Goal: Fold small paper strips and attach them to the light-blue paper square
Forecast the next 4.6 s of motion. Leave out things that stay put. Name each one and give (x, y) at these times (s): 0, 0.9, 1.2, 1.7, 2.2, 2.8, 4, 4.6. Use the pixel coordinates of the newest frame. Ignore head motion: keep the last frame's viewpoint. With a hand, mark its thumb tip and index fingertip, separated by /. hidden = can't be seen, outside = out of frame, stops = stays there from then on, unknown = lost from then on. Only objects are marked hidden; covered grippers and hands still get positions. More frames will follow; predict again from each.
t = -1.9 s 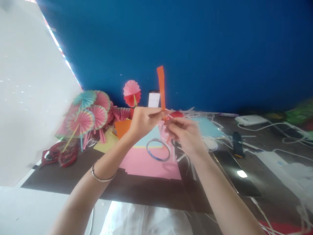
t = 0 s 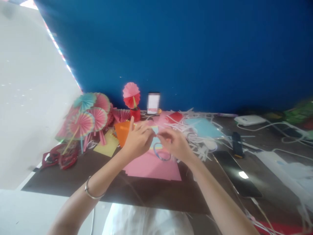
roll of double-sided tape: (163, 151) (160, 151) (163, 149) (165, 149) (161, 152) hidden (212, 175) (208, 175)
orange paper strip with white tape backing: (158, 136) (155, 138) (166, 145) (168, 139) (165, 148) (168, 144) (168, 140) (152, 142)
plain orange paper strip: hidden hidden (127, 133) (128, 132) (131, 137) (134, 144) (134, 144) hidden
left hand: (151, 134)/(154, 136) (153, 139)/(155, 142) (133, 124)/(134, 125) (125, 126)/(129, 122) (147, 145)/(148, 140) (161, 155)/(159, 162) (167, 146)/(162, 144) (153, 141)/(154, 141)
right hand: (159, 136)/(157, 137) (159, 138)/(155, 140) (168, 137)/(165, 136) (175, 129)/(174, 133) (173, 128)/(170, 131) (180, 124)/(175, 123) (233, 170)/(223, 167) (209, 169)/(206, 167)

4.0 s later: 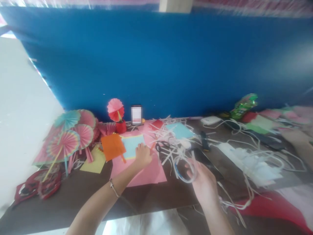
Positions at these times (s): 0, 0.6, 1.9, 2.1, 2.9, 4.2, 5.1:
orange paper strip with white tape backing: (152, 146) (139, 150) (137, 152) stops
left hand: (153, 152)/(148, 151) (139, 149)/(140, 149) (136, 151)/(131, 150) (136, 151)/(131, 150) (136, 152)/(133, 153) (137, 154)/(136, 154) (136, 150)/(130, 148)
right hand: (196, 162)/(192, 161) (182, 164)/(181, 164) (140, 152)/(140, 154) stops

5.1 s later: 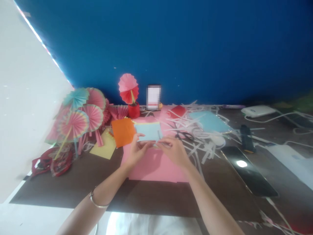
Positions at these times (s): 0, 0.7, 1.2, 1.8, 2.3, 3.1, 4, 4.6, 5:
left hand: (152, 142)/(144, 137) (152, 142)/(143, 137) (154, 147)/(153, 140) (151, 146)/(151, 143) (150, 146)/(156, 142) (152, 147)/(155, 141) (151, 145)/(151, 136) stops
right hand: (158, 143)/(158, 144) (158, 143)/(159, 148) (155, 143)/(156, 148) (156, 141)/(161, 149) (157, 141)/(160, 148) (157, 143)/(157, 147) (155, 143)/(156, 152) stops

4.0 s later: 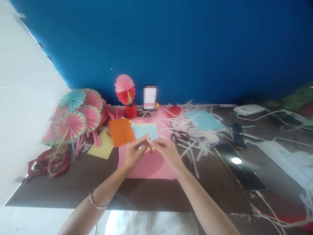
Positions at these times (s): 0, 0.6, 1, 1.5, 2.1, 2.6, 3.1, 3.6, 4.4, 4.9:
left hand: (148, 144)/(147, 135) (149, 145)/(148, 135) (148, 146)/(148, 134) (149, 146)/(148, 133) (147, 142)/(145, 132) (147, 143)/(146, 133) (148, 144)/(148, 134) (148, 146)/(148, 133) (147, 144)/(146, 131) (143, 137)/(141, 129)
right hand: (151, 142)/(152, 151) (150, 141)/(152, 152) (149, 141)/(152, 150) (150, 140)/(152, 149) (149, 139)/(150, 148) (150, 141)/(149, 147) (148, 142)/(151, 151) (149, 140)/(152, 151) (149, 141)/(150, 148) (146, 145)/(145, 140)

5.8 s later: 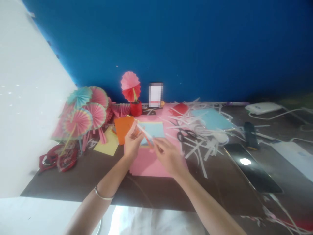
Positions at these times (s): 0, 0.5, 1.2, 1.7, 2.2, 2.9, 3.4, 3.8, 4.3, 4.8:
left hand: (144, 133)/(135, 121) (148, 134)/(138, 119) (153, 141)/(141, 120) (153, 143)/(141, 121) (142, 129)/(136, 119) (150, 136)/(133, 117) (152, 137)/(135, 116) (152, 139)/(136, 116) (153, 139)/(137, 115) (149, 135)/(136, 115)
right hand: (156, 144)/(150, 142) (155, 147)/(147, 142) (157, 148)/(148, 135) (157, 148)/(148, 137) (155, 148)/(148, 138) (155, 146)/(148, 141) (160, 145)/(152, 136) (157, 149)/(149, 140) stops

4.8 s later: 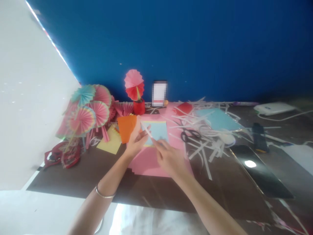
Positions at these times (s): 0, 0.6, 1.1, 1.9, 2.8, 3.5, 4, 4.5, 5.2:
left hand: (152, 134)/(140, 114) (152, 134)/(140, 115) (152, 136)/(149, 122) (151, 136)/(151, 128) (154, 138)/(153, 127) (155, 138)/(153, 127) (151, 133)/(152, 128) (150, 133)/(151, 128) (149, 132)/(148, 126)

